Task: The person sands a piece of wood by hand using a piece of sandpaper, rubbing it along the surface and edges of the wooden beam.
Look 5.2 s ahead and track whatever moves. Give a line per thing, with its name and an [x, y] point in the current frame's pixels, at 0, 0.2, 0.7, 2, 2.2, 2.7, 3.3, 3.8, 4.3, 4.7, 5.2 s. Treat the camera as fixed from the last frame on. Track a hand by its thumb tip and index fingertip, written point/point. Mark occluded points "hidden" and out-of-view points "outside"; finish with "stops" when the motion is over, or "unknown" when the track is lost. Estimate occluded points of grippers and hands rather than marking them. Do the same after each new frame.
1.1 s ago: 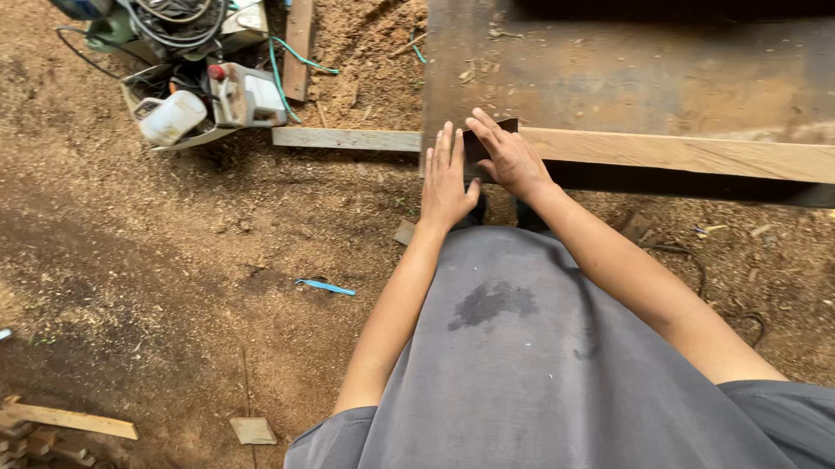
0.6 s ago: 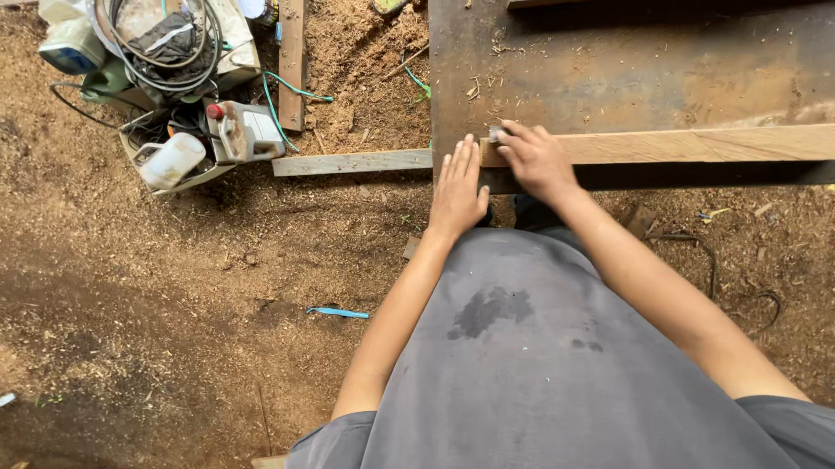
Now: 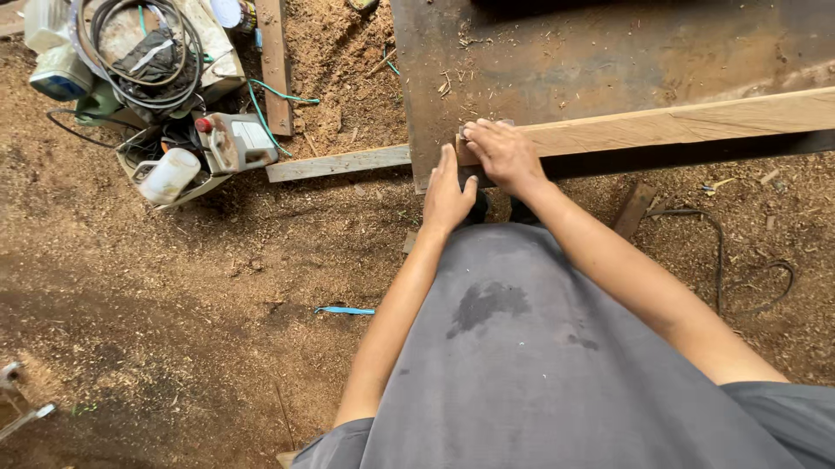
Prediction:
small dark piece of sandpaper: [470, 133] [517, 127] [482, 140] [575, 115] [538, 126] [575, 118] [528, 132] [500, 120] [596, 89] [569, 128] [571, 125]
left hand: [474, 177]/[445, 142] [478, 181]/[459, 131] [472, 189]/[456, 141] [500, 192]/[504, 127] [500, 193]/[507, 127] [498, 196]/[501, 128] [501, 194]/[502, 127] [496, 191]/[496, 129] [506, 191]/[504, 130] [512, 193]/[506, 130] [520, 191]/[516, 129]
right hand: [472, 145]/[469, 132] [528, 140]/[518, 128] [495, 157]/[483, 138] [571, 128]/[564, 118] [545, 132]/[536, 123] [580, 123]/[573, 119] [543, 133]/[531, 130] [522, 126]/[509, 115] [594, 101]/[583, 87] [577, 132]/[575, 135] [578, 131]/[567, 122]

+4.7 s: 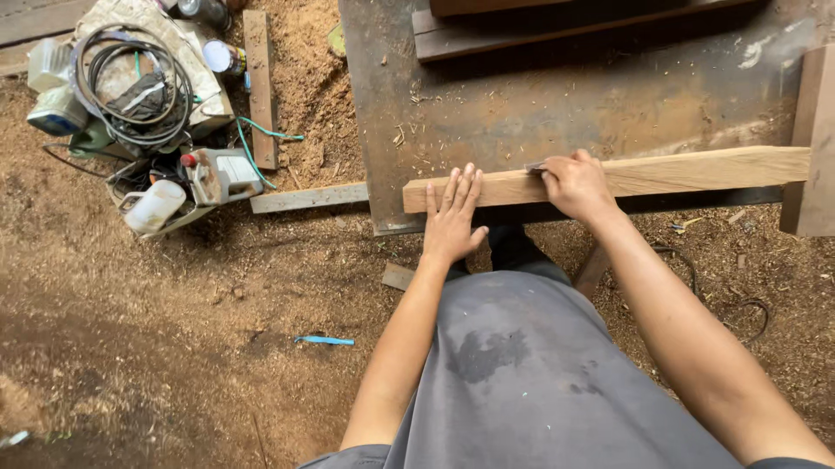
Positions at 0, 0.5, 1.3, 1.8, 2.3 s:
small dark piece of sandpaper: [540, 168] [539, 169] [515, 141] [557, 154] [503, 162]
left hand: [486, 229]/[478, 171] [493, 228]/[486, 170] [483, 222]/[476, 161] [483, 219]/[474, 160] [472, 216]/[456, 162]
right hand: [547, 174]/[546, 175] [545, 175]/[536, 165] [523, 149]/[518, 140] [564, 156]/[563, 155] [487, 175]/[478, 162]

